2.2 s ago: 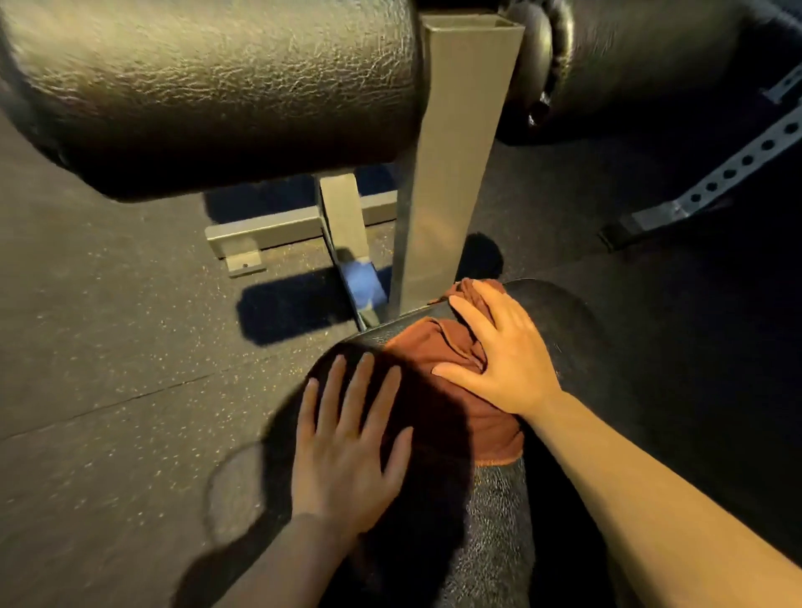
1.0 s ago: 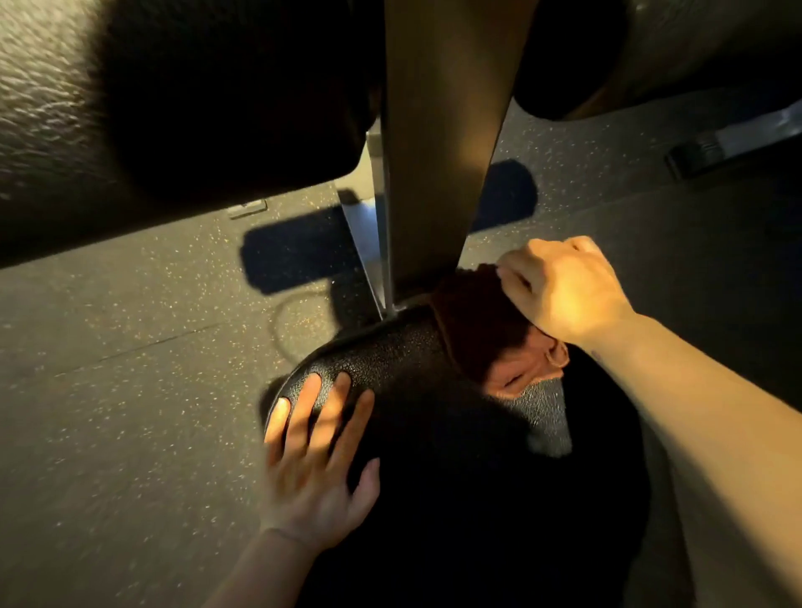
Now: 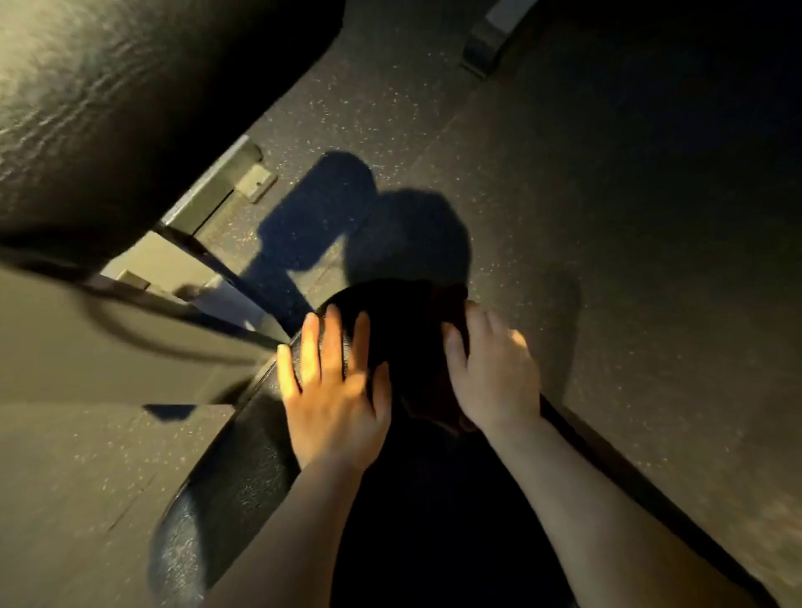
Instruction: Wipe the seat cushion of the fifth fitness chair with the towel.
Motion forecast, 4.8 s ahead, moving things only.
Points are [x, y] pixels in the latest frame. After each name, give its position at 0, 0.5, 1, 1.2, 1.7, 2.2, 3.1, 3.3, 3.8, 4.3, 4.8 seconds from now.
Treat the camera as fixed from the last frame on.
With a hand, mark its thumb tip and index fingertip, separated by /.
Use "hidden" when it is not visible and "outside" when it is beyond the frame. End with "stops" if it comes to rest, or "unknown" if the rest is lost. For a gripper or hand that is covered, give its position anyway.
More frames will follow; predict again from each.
reddish-brown towel: [439, 357] [413, 323] [489, 398] [421, 341] [536, 457] [530, 446] [587, 480] [594, 511] [658, 536] outside [634, 542]
left hand: [375, 363]/[351, 316] [375, 366]/[354, 314] [376, 365]/[356, 315] [378, 365]/[360, 312] [378, 366]/[362, 311] [377, 359]/[356, 310] [482, 413]/[471, 359] [487, 413]/[472, 359] [579, 536]/[583, 479] [576, 533]/[566, 471] [575, 534]/[568, 472]
right hand: [445, 324]/[459, 308] [416, 298]/[425, 288] [502, 337]/[496, 374] [430, 299]/[445, 298] [554, 428]/[557, 429] [535, 433]/[542, 396] [587, 481]/[596, 453] [595, 520]/[614, 485] [628, 583]/[620, 540] [718, 564]/[693, 580] [637, 526]/[612, 536]

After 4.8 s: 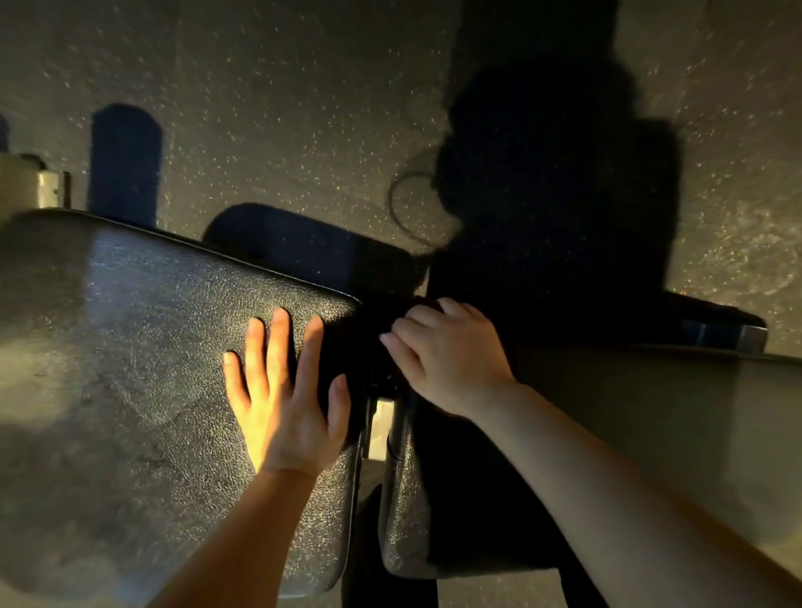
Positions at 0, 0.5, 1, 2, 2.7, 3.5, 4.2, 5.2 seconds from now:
reddish-brown towel: [414, 345] [576, 382] [630, 381] [735, 390] [779, 386] [796, 387] [473, 380] [246, 413]
left hand: [334, 368]/[305, 314] [366, 372]/[345, 322] [558, 358]/[534, 309] [664, 392]/[660, 344] [674, 383]/[650, 340] [676, 391]/[668, 347] [433, 535]/[431, 504] [212, 593]/[184, 552]
right hand: [392, 330]/[405, 349] [578, 324]/[563, 336] [642, 343]/[621, 343] [746, 345]/[712, 352] [780, 334]/[760, 354] [779, 379]/[782, 357] [454, 439]/[441, 390] [267, 453]/[244, 410]

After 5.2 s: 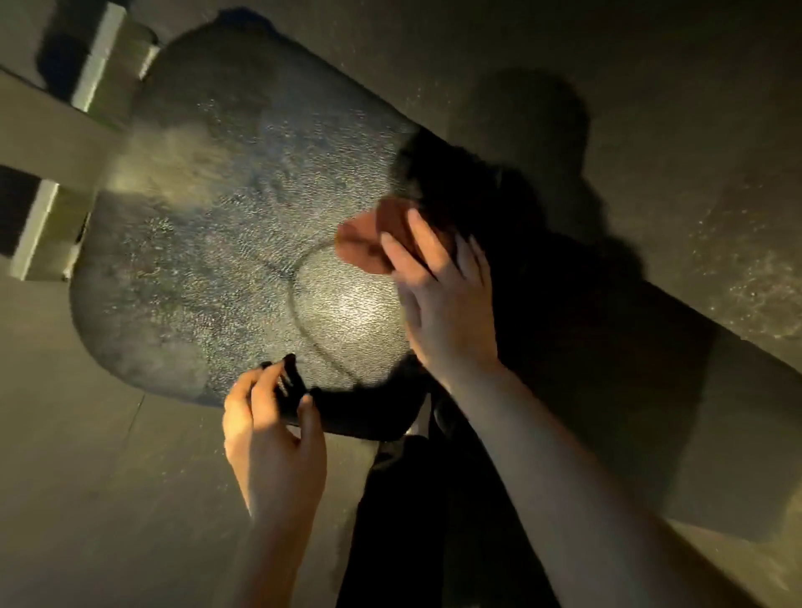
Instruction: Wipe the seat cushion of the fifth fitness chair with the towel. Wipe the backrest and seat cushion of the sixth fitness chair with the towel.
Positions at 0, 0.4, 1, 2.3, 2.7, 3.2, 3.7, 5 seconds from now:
reddish-brown towel: [391, 238] [296, 336] [240, 151] [315, 379] [541, 531] hidden hidden hidden
left hand: [304, 399]/[278, 364] [253, 405]/[221, 372] [202, 399]/[164, 354] [281, 501]/[283, 480] [511, 587]/[447, 527] unknown
right hand: [398, 279]/[387, 239] [305, 391]/[293, 352] [209, 195]/[228, 163] [354, 421]/[324, 403] [528, 468]/[488, 455] unknown

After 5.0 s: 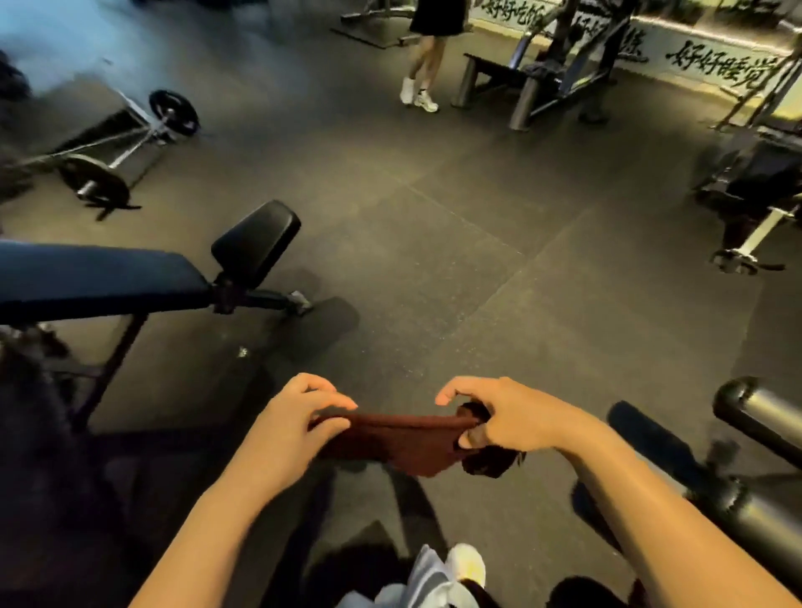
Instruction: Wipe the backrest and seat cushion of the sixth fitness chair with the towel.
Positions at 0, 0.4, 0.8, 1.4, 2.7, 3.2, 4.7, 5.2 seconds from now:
reddish-brown towel: [414, 441] [341, 295] [309, 210] [210, 213] [225, 143] [222, 157] [257, 221] [225, 243]
left hand: [346, 423]/[362, 412] [240, 273]/[254, 267] [217, 204]/[229, 193] [144, 220]/[150, 214] [172, 140]/[177, 143] [169, 158]/[177, 162] [185, 256]/[177, 255] [179, 269]/[170, 262]
right hand: [454, 441]/[433, 407] [372, 292]/[338, 252] [357, 203]/[334, 182] [248, 201]/[239, 190] [269, 129]/[282, 132] [261, 139]/[271, 138] [249, 237]/[244, 231] [204, 260]/[211, 259]

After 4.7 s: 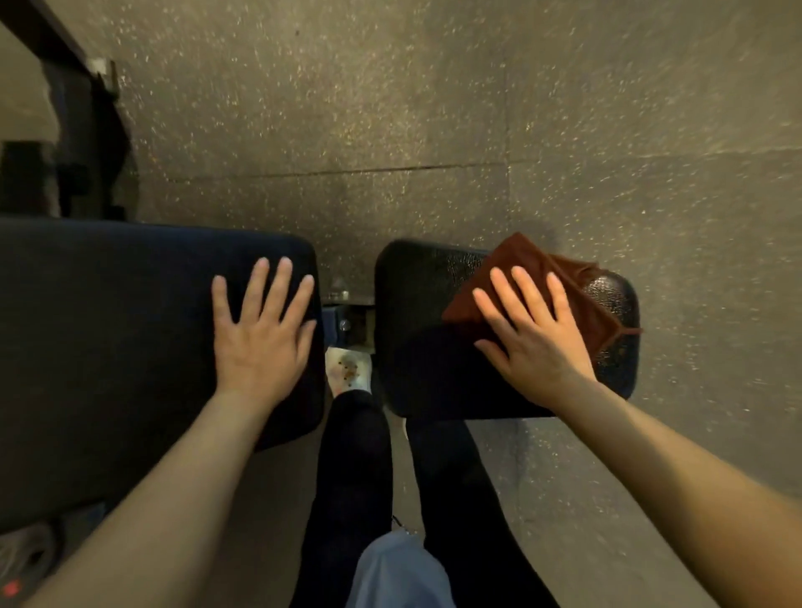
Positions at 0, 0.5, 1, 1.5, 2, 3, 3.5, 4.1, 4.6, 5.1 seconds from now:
reddish-brown towel: [533, 301] [425, 252] [480, 262] [489, 263] [594, 314] [598, 357] [554, 383] [490, 403] [483, 374] [411, 361]
left hand: [311, 325]/[302, 281] [289, 331]/[281, 281] [289, 329]/[281, 281] [364, 305]/[348, 260] [501, 363]/[450, 261] [495, 358]/[450, 258] [425, 360]/[435, 307] [323, 367]/[332, 323] [284, 382]/[285, 331] [275, 381]/[280, 332]
right hand: [482, 340]/[484, 291] [360, 279]/[377, 264] [448, 283]/[453, 247] [450, 273]/[459, 245] [561, 348]/[593, 310] [564, 363]/[623, 343] [526, 370]/[584, 398] [465, 407]/[513, 401] [430, 382]/[447, 345] [387, 389]/[381, 361]

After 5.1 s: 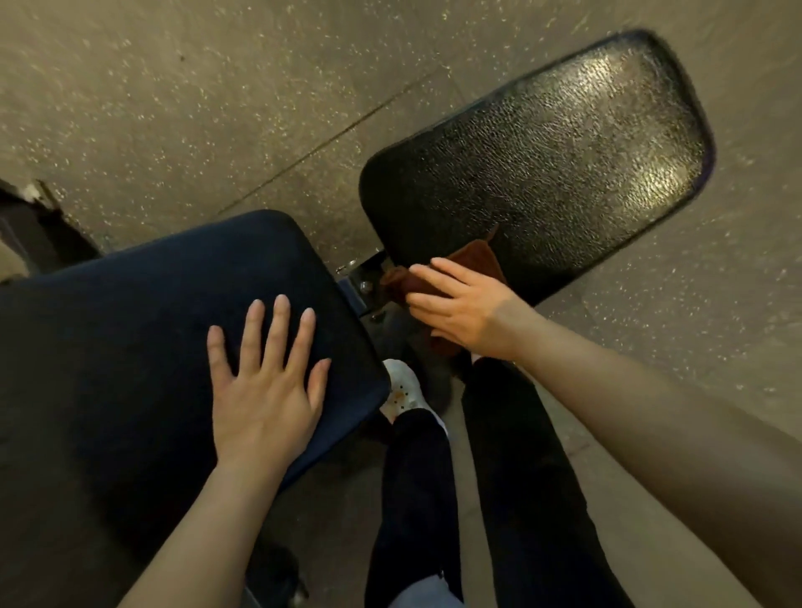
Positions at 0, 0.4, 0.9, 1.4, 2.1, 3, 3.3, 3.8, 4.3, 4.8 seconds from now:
reddish-brown towel: [449, 282] [417, 174] [593, 137] [413, 233] [194, 284] [74, 269] [213, 214] outside [211, 287] [206, 301]
left hand: [319, 361]/[298, 312] [317, 357]/[297, 308] [316, 354]/[295, 308] [305, 351]/[291, 315] [23, 496]/outside [38, 490]/outside [38, 487]/outside outside outside outside
right hand: [440, 324]/[419, 300] [382, 208]/[374, 164] [556, 168]/[574, 113] [397, 270]/[383, 255] [169, 335]/[160, 281] outside/[26, 282] [181, 231]/[202, 220] outside [185, 323]/[199, 276] [180, 353]/[185, 328]

